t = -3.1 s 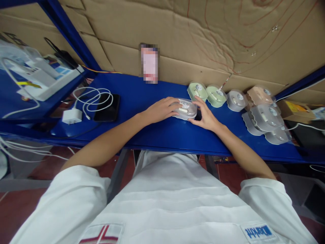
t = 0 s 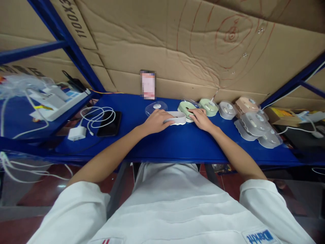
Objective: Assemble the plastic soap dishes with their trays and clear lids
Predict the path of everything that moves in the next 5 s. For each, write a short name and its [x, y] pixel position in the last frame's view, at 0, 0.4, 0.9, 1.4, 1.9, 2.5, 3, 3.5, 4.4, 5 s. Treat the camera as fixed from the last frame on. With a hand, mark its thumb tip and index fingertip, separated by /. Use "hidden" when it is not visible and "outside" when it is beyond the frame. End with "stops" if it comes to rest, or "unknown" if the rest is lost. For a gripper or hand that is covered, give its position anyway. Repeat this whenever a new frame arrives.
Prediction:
gray soap dish body: [176, 118] [172, 115] [168, 115] [168, 115] [168, 115] [168, 115] [163, 115] [167, 118] [168, 122] [169, 122]
cream soap tray: [178, 123] [172, 135] [173, 133] [175, 130] [175, 127] [178, 117] stops
green soap dish body: [209, 107] [207, 106] [202, 108] [200, 106] [200, 119] stops
gray soap dish body: [227, 110] [227, 110] [227, 110] [227, 110] [227, 110] [227, 110] [216, 108] [203, 106] [201, 104] [176, 98]
cream soap tray: hidden hidden hidden hidden hidden hidden hidden hidden [201, 111] [187, 107]
clear plastic lid: [190, 105] [185, 103] [179, 101] [179, 101] [179, 101] [179, 101] hidden hidden hidden hidden
clear plastic lid: [228, 107] [228, 107] [228, 107] [228, 107] [228, 107] [228, 107] [216, 104] [202, 100] stops
left hand: [174, 122]/[174, 120] [170, 119]/[177, 118] [177, 132]/[175, 131] [176, 136]/[178, 131] [175, 132]/[179, 133] [177, 126]/[178, 125] [170, 120]/[166, 108] [173, 124]/[172, 111] [172, 119]/[168, 107] [172, 118]/[171, 109]
right hand: [190, 115]/[186, 111] [205, 107]/[210, 101] [205, 111]/[201, 109] [206, 106]/[203, 105] [192, 115]/[188, 116] [207, 106]/[203, 101] unknown

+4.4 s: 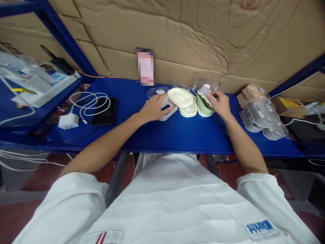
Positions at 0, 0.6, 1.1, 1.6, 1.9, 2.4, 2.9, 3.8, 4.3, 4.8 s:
gray soap dish body: [205, 91] [177, 84] stops
gray soap dish body: [262, 114] [257, 110] [254, 106] [217, 98] [216, 98] [210, 96] [199, 89] stops
gray soap dish body: [248, 123] [248, 123] [248, 123] [248, 123] [248, 123] [248, 123] [248, 123] [248, 123] [236, 111] [230, 106]
cream soap tray: [209, 97] [193, 90] [193, 90] [193, 90] [193, 90] [193, 90] [193, 90] hidden hidden hidden
clear plastic lid: [264, 110] [259, 106] [256, 103] [219, 94] [219, 95] [224, 98] [225, 88] [216, 95] stops
right hand: [207, 93]/[209, 97] [246, 89]/[258, 81] [246, 111]/[261, 101] [219, 96]/[222, 97] [229, 91]/[227, 91] [213, 100]/[213, 100] [220, 96]/[223, 85] [222, 95]/[220, 90] [231, 106]/[234, 99] [227, 109]/[230, 108]

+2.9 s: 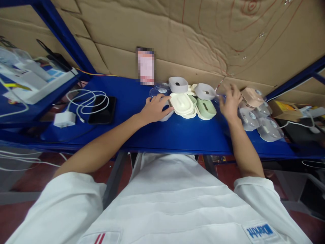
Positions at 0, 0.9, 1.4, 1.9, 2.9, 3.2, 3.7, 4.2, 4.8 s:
gray soap dish body: [249, 119] [249, 119] [236, 113] [230, 108] [234, 107] stops
peach soap dish body: [252, 97] [252, 97] [252, 97] [252, 97] [243, 94] [223, 96] hidden hidden [220, 85]
clear plastic lid: [224, 90] [215, 97] [215, 97] [215, 97] [215, 97] hidden hidden hidden hidden
right hand: [220, 98]/[222, 87] [221, 97]/[219, 92] [229, 108]/[233, 101] [225, 110]/[229, 109] [242, 96]/[250, 89] [225, 98]/[230, 90] unknown

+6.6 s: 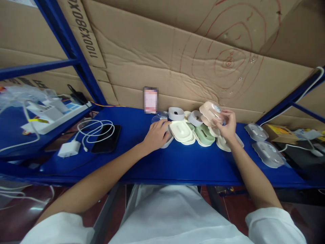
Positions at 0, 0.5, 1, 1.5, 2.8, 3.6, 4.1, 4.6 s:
peach soap dish body: [211, 113] [198, 113] [181, 106] [184, 98] [201, 111] stops
gray soap dish body: [269, 155] [269, 155] [269, 155] [269, 155] [266, 153] [178, 123] [166, 115] [169, 116]
cream soap tray: [208, 122] [196, 120] [178, 114] hidden [188, 123] stops
clear plastic lid: [214, 110] [202, 110] [200, 95] hidden hidden hidden hidden hidden
left hand: [169, 131]/[171, 124] [175, 129]/[169, 109] [180, 108]/[172, 91] [187, 104]/[179, 89] [180, 118]/[178, 105] [174, 134]/[169, 103] [166, 114]/[157, 105] [169, 121]/[159, 102]
right hand: [214, 120]/[221, 115] [202, 121]/[208, 114] [202, 101]/[204, 99] [193, 108]/[190, 101] [256, 141]/[263, 142] [180, 133]/[176, 111] [196, 106]/[195, 101] [172, 124]/[166, 121]

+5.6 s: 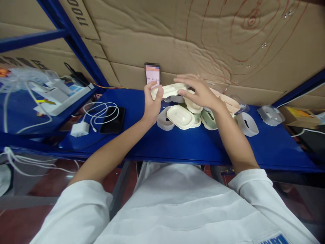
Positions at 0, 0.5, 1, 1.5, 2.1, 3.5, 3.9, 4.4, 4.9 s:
gray soap dish body: [271, 115] [271, 115] [271, 115] [268, 113] hidden [161, 85] [164, 87] [171, 73] [171, 80]
cream soap tray: [169, 90] [201, 75] [227, 94] [231, 97] stops
cream soap tray: hidden hidden hidden hidden hidden hidden [172, 90] [157, 85] [149, 83]
left hand: [159, 89]/[156, 83] [166, 92]/[163, 88] [173, 96]/[171, 97] [175, 100]/[174, 101] [177, 104]/[176, 103] [162, 87]/[148, 73] [166, 91]/[155, 84] [157, 84]/[144, 80] [147, 81]/[141, 83]
right hand: [177, 93]/[172, 84] [202, 78]/[202, 81] [228, 89]/[227, 88] [264, 101]/[268, 98] unknown

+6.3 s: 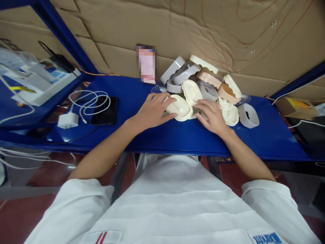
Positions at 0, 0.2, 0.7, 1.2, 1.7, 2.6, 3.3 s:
gray soap dish body: hidden [162, 112] [144, 114] [166, 123] [166, 128] stops
cream soap tray: [179, 108] [176, 107] [172, 127] [167, 137] [166, 129] stops
clear plastic lid: [158, 90] [158, 90] [158, 90] [158, 90] [158, 90] [160, 95] [164, 107]
left hand: [177, 113]/[176, 101] [170, 116]/[169, 101] [143, 128]/[144, 119] [154, 134]/[162, 127] [156, 140]/[158, 130] [164, 101]/[157, 85] [156, 120]/[153, 105]
right hand: [195, 113]/[193, 104] [182, 126]/[179, 113] [186, 133]/[179, 131] [179, 139]/[174, 124] [177, 142]/[170, 133] [177, 142]/[169, 136] [179, 140]/[172, 130]

